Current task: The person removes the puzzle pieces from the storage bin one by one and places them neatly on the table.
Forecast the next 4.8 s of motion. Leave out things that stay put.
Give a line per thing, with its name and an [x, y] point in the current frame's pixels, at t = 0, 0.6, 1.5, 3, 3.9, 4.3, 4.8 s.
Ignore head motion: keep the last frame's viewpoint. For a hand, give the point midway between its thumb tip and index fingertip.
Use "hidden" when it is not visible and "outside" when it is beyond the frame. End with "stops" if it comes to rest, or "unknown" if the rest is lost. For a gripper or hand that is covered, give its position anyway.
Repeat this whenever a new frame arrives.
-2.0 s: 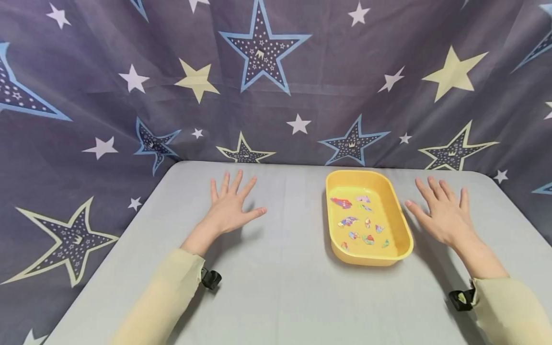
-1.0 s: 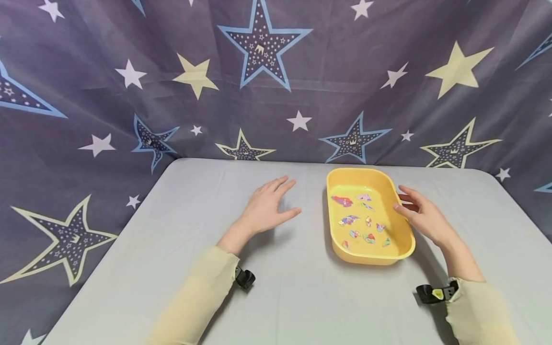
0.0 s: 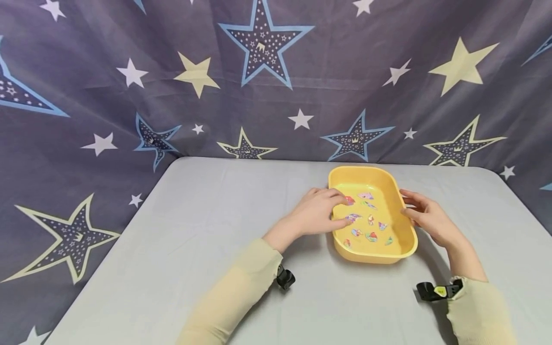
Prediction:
small green puzzle piece: [389, 241] [389, 241] [389, 241] [372, 209] [328, 184] [311, 182] [308, 190]
left hand: [344, 211] [370, 230] [384, 244] [366, 211] [323, 184] [305, 180] [302, 188]

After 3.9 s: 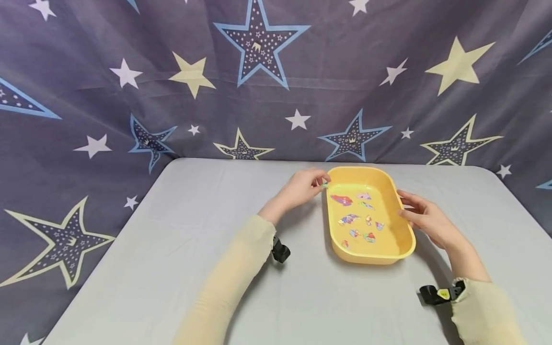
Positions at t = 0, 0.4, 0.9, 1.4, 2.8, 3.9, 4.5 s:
small green puzzle piece: [325, 185] [308, 182] [305, 190] [307, 192] hidden [307, 193] [307, 193]
left hand: [321, 184] [303, 181] [300, 189] [301, 191] [332, 192] [365, 220] [361, 224]

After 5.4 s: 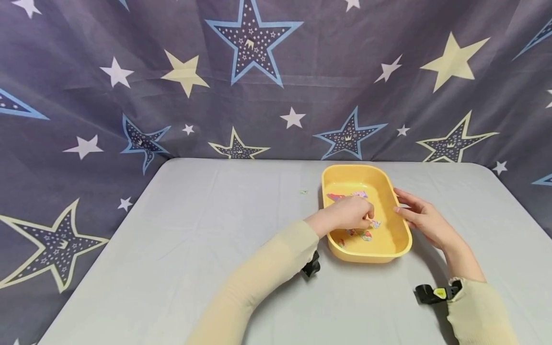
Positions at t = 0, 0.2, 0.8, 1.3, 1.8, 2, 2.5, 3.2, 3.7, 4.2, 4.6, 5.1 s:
yellow and red puzzle piece: [370, 220] [369, 215] [357, 203] [341, 198] [321, 193] [312, 190] [297, 192] [292, 192] [290, 192] hidden hidden hidden
left hand: [364, 222] [362, 217] [350, 205] [334, 198] [313, 193] [305, 191] [290, 191] [286, 191] [285, 190] [289, 185] [304, 184] [330, 198]

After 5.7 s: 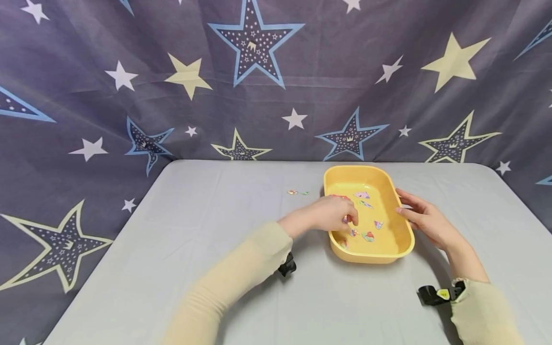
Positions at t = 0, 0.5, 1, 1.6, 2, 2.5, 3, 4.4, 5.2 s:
orange and pale green puzzle piece: [344, 243] [345, 244] [345, 244] [353, 245] [360, 232] [353, 218] [333, 208] [286, 193] [281, 192]
left hand: [346, 228] [342, 242] [337, 242] [345, 240] [350, 232] [344, 219] [329, 208] [280, 193] [276, 191]

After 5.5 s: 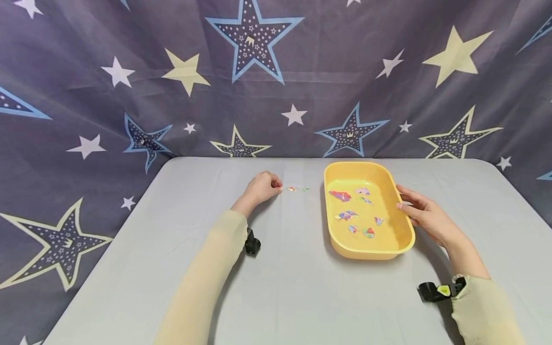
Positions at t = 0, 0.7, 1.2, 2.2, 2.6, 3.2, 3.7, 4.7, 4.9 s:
red and green puzzle piece: [368, 233] [368, 233] [368, 233] [368, 233] [368, 233] [365, 233] [369, 225] [344, 199] [337, 196]
left hand: [276, 188] [289, 187] [318, 188] [365, 223] [365, 236] [357, 235] [364, 228] [340, 201] [331, 196]

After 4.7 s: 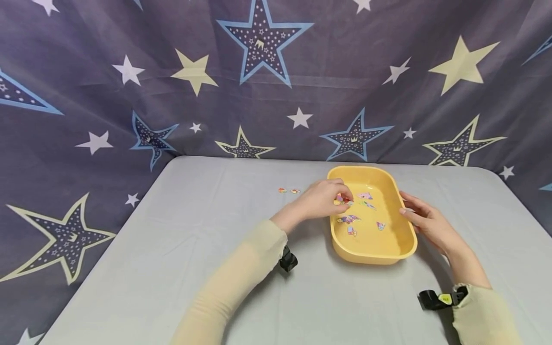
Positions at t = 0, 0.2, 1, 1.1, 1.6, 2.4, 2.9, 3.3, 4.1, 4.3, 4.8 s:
red and green puzzle piece: [348, 202] [341, 199] [301, 188] [297, 186] [284, 185] [274, 188] stops
left hand: [344, 204] [335, 199] [298, 187] [294, 187] [282, 186] [270, 188] [269, 189] [274, 185] [323, 189] [337, 196] [353, 209]

